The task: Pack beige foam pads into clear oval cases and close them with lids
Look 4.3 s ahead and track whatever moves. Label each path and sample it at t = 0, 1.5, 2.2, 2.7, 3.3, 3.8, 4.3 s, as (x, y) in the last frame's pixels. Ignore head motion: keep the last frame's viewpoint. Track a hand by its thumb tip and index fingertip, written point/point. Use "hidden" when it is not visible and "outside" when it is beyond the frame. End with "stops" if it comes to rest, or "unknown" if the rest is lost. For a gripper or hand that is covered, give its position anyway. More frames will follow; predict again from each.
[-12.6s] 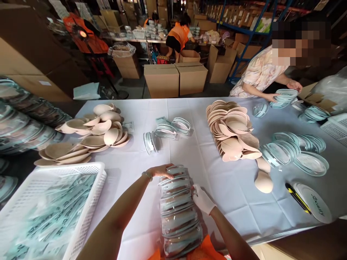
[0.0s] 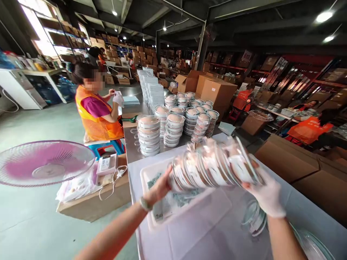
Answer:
bunch of empty clear oval cases with teal rims: (260, 219) (271, 240) (241, 246) outside outside outside outside
left hand: (171, 167)/(179, 169) (222, 205)/(221, 185) outside/(253, 240) outside outside outside outside
right hand: (241, 180)/(246, 165) outside outside outside outside unknown

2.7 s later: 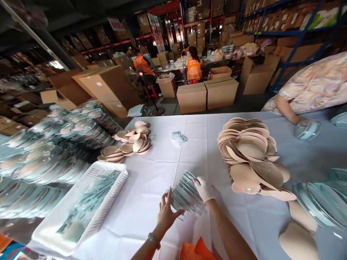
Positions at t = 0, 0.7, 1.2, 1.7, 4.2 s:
bunch of empty clear oval cases with teal rims: (186, 194) (185, 220) (177, 225) (182, 245) (173, 238)
left hand: (179, 209)/(170, 189) (178, 224)/(159, 213) (172, 217)/(164, 194) (172, 236)/(182, 205) (140, 228)/(143, 219)
right hand: (195, 178)/(195, 180) (202, 212)/(199, 207) unknown

